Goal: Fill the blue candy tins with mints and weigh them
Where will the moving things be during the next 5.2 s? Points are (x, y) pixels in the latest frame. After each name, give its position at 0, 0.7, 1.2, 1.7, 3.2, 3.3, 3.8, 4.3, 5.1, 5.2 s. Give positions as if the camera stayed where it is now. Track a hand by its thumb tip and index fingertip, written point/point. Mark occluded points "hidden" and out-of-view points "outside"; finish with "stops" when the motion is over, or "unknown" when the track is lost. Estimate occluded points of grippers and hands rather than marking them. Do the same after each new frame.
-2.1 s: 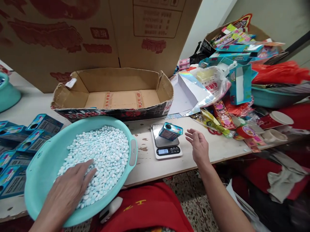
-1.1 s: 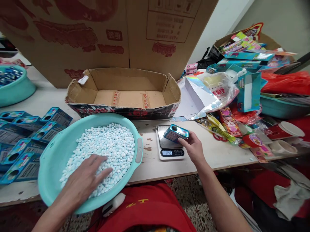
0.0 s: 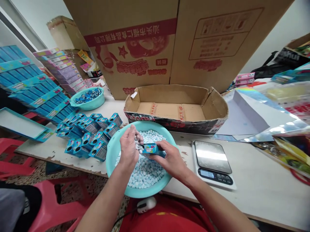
blue candy tin: (152, 150) (213, 148) (217, 152) (217, 152) (153, 141) (152, 141) (151, 145) (147, 147) (131, 149) (95, 152)
left hand: (134, 124)/(136, 135) (142, 150)/(139, 143) (144, 155)/(142, 148) (144, 156)/(143, 150) (139, 139)/(141, 137) (140, 141)/(142, 137) (134, 135)/(136, 133) (139, 135)/(144, 132) (131, 154)/(124, 141) (101, 155)/(87, 147)
right hand: (151, 156)/(152, 148) (217, 153)/(221, 147) (264, 162)/(255, 157) (267, 165)/(256, 163) (155, 145)/(153, 137) (153, 145)/(152, 137) (151, 148)/(152, 140) (147, 148)/(148, 141) (149, 151)/(153, 135) (158, 142)/(161, 131)

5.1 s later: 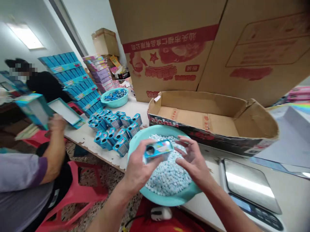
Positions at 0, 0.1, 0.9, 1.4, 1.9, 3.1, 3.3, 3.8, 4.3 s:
blue candy tin: (158, 151) (126, 146) (110, 140) (110, 136) (109, 130) hidden hidden hidden hidden
blue candy tin: hidden hidden hidden hidden hidden (161, 117) (161, 117) (190, 122) (234, 130)
cluster of blue candy tins: (113, 130) (113, 130) (113, 130) (113, 129) (113, 127) (110, 123) stops
left hand: (159, 156)/(152, 142) (130, 151)/(119, 140) (114, 143)/(107, 139) (117, 141)/(95, 137) (112, 138)/(95, 134) (134, 130)/(137, 123) (135, 127)/(140, 126) (132, 128)/(135, 124) (137, 124)/(139, 120)
right hand: (177, 157)/(181, 141) (186, 150)/(189, 139) (191, 143)/(190, 141) (202, 147)/(203, 145) (205, 149)/(206, 147) (217, 133)/(217, 134) (187, 109)/(186, 109) unknown

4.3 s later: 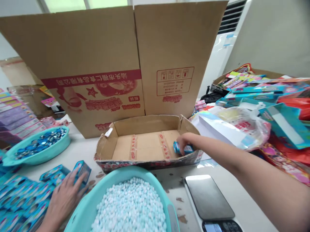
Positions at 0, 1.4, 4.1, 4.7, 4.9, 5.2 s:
blue candy tin: (182, 148) (150, 222) (150, 227) (133, 225) stops
handful of mints: hidden hidden (121, 231) outside (107, 231) (108, 230)
left hand: (83, 182)/(87, 172) (121, 221)/(122, 221) (130, 231)/outside (101, 204)/(101, 213) (104, 202)/(104, 209) (109, 201)/(106, 204)
right hand: (174, 144)/(174, 137) (147, 223)/(149, 201) outside/(149, 210) outside/(128, 225) stops

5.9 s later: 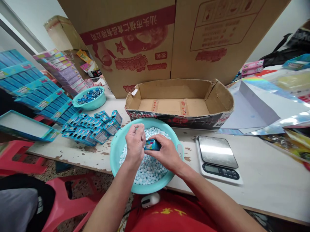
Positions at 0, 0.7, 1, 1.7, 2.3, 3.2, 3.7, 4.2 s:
blue candy tin: (152, 145) (217, 146) (222, 148) (222, 148) (223, 147) (156, 145) (191, 143) (223, 143)
handful of mints: hidden hidden hidden (134, 149) (133, 148) (146, 136) hidden hidden
left hand: (143, 124)/(140, 129) (147, 153)/(144, 145) (149, 154)/(146, 150) (139, 138)/(137, 142) (135, 138)/(136, 141) (143, 120)/(142, 130) (146, 150)/(143, 143) unknown
right hand: (146, 151)/(148, 141) (221, 147)/(226, 140) (231, 148)/(237, 140) (272, 157)/(273, 156) (229, 151)/(236, 142) (153, 151)/(157, 141) (193, 147)/(197, 136) (230, 147)/(237, 138)

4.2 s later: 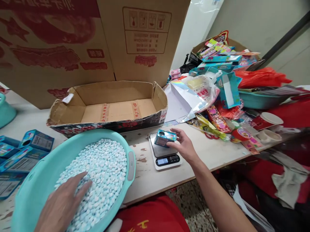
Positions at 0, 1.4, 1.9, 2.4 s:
blue candy tin: (165, 139) (165, 139) (132, 138) (86, 164)
right hand: (168, 141)/(172, 131) (173, 144)/(178, 134) (129, 148)/(130, 135) (87, 169)/(81, 161)

